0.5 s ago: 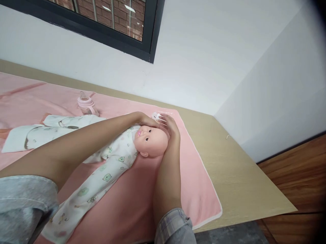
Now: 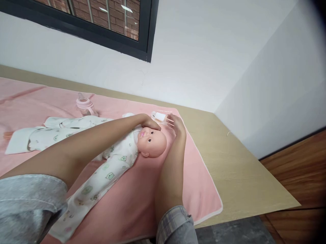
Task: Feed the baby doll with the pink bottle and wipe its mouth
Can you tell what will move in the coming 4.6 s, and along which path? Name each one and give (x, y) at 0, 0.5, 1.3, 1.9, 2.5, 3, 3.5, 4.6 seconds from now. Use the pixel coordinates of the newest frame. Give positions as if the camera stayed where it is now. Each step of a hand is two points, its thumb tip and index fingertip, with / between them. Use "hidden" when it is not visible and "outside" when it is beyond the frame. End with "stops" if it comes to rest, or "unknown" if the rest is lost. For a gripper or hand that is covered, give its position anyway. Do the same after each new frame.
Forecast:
baby doll in white patterned pajamas: (118, 148) (112, 145) stops
white folded wipe: (160, 117) (160, 117) (159, 111) (130, 114) (122, 117) (131, 135) (134, 138) (140, 130)
left hand: (160, 135)/(156, 134) (152, 114)/(154, 117) (137, 110)/(141, 107) (132, 118)/(138, 117) (129, 115)/(130, 116) (136, 133)/(136, 134) (138, 136)/(139, 137) (139, 130)/(146, 129)
right hand: (170, 114)/(167, 115) (166, 119)/(163, 121) (170, 107)/(171, 110) (138, 111)/(143, 103) (162, 109)/(162, 107) (162, 120)/(162, 120) (161, 119)/(161, 120) (159, 119)/(160, 121)

